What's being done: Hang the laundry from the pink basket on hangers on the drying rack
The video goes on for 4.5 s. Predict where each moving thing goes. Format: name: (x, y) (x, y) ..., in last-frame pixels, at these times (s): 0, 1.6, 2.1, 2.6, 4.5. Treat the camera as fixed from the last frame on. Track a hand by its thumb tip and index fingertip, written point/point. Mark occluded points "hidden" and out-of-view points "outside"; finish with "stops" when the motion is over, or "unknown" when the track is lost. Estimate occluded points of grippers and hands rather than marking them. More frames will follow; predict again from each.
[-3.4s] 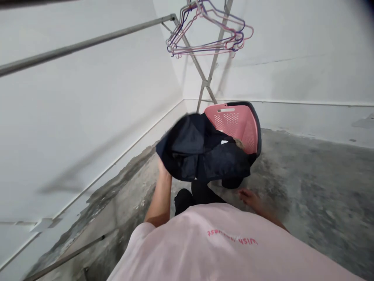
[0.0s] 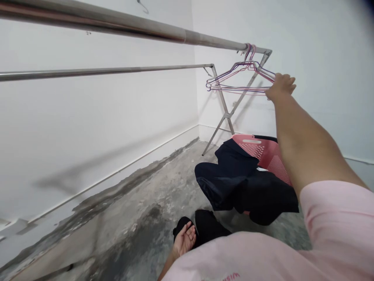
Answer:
navy blazer: (227, 175) (227, 175) (227, 175) (227, 175) (215, 190)
white hanger: (252, 75) hidden hidden hidden (274, 140)
left hand: (186, 225)/(185, 218) (177, 242)/(179, 240) (181, 233)/(184, 231) (184, 225)/(186, 227) (178, 175)/(186, 182)

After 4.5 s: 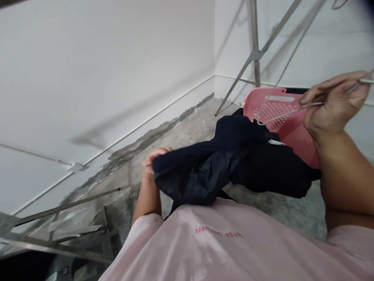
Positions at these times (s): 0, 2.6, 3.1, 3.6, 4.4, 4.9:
navy blazer: (207, 162) (183, 193) (184, 195) (183, 197) (189, 199) (196, 160)
white hanger: (316, 101) hidden hidden (235, 210) (221, 205) (210, 189)
left hand: (159, 148)/(174, 153) (142, 185)/(155, 185) (145, 189)/(158, 188) (145, 192)/(156, 190) (168, 201)/(173, 192) (195, 224)/(187, 202)

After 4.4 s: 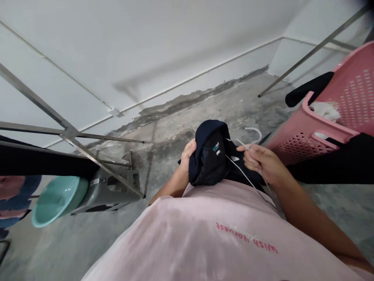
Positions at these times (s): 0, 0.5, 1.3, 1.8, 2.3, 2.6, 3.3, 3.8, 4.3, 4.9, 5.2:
navy blazer: (212, 155) (235, 117) (243, 128) (256, 128) (250, 126) (251, 127) (250, 130) (256, 137) (260, 138) (255, 141) (248, 143)
white hanger: (250, 165) (260, 129) (265, 98) (243, 124) (232, 137) (244, 126) (230, 134) (245, 130) (247, 130) (255, 128) (253, 128)
left hand: (197, 141)/(201, 139) (221, 165)/(216, 147) (208, 162)/(206, 148) (192, 150)/(185, 148) (183, 144)/(175, 144) (181, 147)/(181, 148) (175, 138)/(171, 140) (198, 151)/(194, 142) (215, 161)/(198, 144) (220, 168)/(217, 160) (206, 153)/(199, 138)
right hand: (247, 151)/(239, 150) (263, 119)/(254, 118) (244, 111)/(249, 107) (227, 125)/(237, 123) (222, 130)/(233, 128) (228, 126)/(237, 125) (220, 133)/(221, 138) (233, 127)/(238, 129) (235, 126)/(239, 128) (239, 121)/(245, 124) (239, 124)/(244, 126)

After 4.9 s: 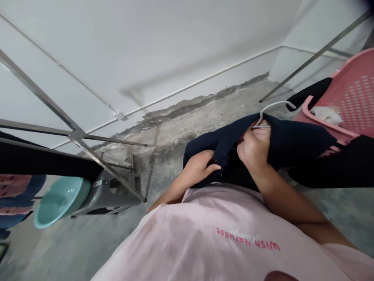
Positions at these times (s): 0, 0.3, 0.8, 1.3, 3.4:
navy blazer: (257, 140) (251, 143) (241, 142) (156, 127) (44, 134)
white hanger: (257, 128) (255, 127) (240, 127) (114, 89) hidden
left hand: (223, 167)/(220, 160) (209, 152)/(203, 138) (211, 161)/(214, 150) (118, 127)/(110, 115) (245, 131)/(239, 131)
right hand: (241, 121)/(247, 124) (242, 124)/(246, 126) (229, 128)/(231, 128) (198, 158)/(199, 158) (241, 146)/(238, 145)

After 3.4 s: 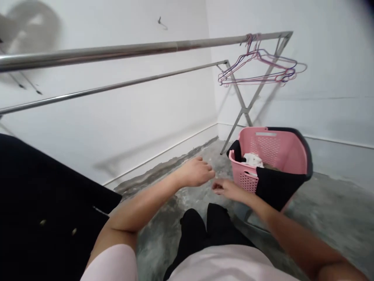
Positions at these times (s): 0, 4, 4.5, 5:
white cloth: (253, 161) hidden hidden (214, 220)
pink hanger: hidden (254, 75) (237, 65) (206, 142)
right hand: (215, 191)/(213, 191) (257, 83)/(262, 85) (235, 76)/(236, 77) (205, 169)/(208, 161)

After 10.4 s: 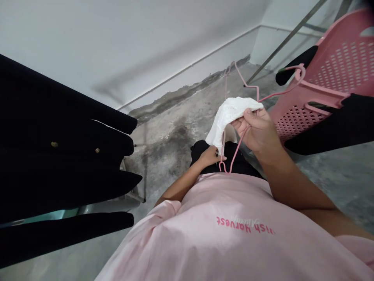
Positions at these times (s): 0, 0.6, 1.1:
white cloth: (229, 117) (209, 132) (212, 156)
pink hanger: (245, 109) (263, 89) (207, 136)
left hand: (224, 154)/(220, 148) (188, 132)/(191, 133) (203, 132)/(213, 140)
right hand: (242, 109)/(247, 101) (242, 107)/(243, 98) (206, 139)/(209, 139)

